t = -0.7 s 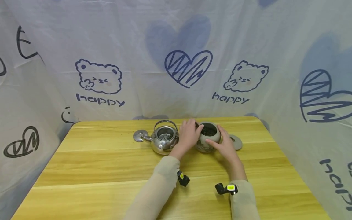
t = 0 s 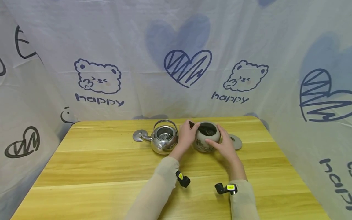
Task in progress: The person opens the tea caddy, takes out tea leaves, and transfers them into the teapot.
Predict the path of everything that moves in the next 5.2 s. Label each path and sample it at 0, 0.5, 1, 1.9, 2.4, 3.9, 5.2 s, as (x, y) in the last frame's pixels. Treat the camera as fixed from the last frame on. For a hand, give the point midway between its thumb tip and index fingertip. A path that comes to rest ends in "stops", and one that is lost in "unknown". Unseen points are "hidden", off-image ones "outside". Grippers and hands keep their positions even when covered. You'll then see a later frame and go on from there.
dark tea scoop: (195, 126) (196, 125) (195, 124) (148, 130) (146, 136) (132, 132) (104, 149)
left hand: (195, 123) (194, 121) (189, 118) (147, 124) (147, 129) (139, 125) (113, 142)

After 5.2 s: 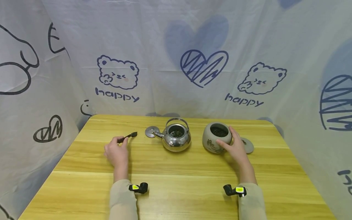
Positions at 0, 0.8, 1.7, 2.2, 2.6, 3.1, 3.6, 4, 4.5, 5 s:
dark tea scoop: (126, 137) (130, 141) (136, 139) stops
left hand: (127, 136) (129, 145) (131, 135) (140, 126) (170, 125) (201, 130) (211, 130) (212, 131) (212, 132) (205, 133)

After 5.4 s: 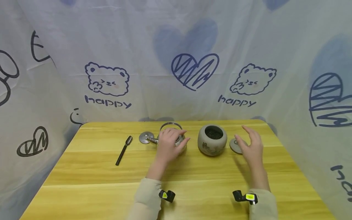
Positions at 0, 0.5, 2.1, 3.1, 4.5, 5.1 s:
steel teapot lid: (146, 137) hidden (147, 137) (143, 126) (171, 131) (173, 134)
left hand: (186, 133) (163, 124) (146, 134) (143, 125) (169, 129) (171, 131)
right hand: (234, 130) (216, 129) (178, 141) stops

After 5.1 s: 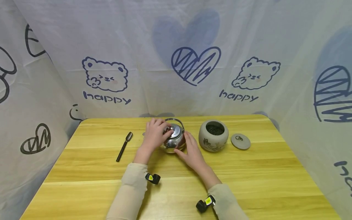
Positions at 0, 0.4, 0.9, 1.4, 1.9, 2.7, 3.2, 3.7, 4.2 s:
left hand: (171, 127) (171, 128) (171, 129) (171, 128) (167, 123) (179, 121) (198, 124) (207, 128) (208, 130)

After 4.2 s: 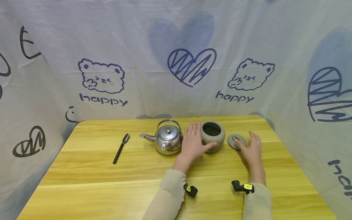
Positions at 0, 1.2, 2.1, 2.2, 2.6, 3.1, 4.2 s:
gray ceramic tea caddy lid: (237, 142) (235, 142) (239, 134) (239, 132) (235, 127) (221, 126) hidden
right hand: (238, 134) (232, 139) (235, 132) (236, 130) (231, 125) (218, 124) unknown

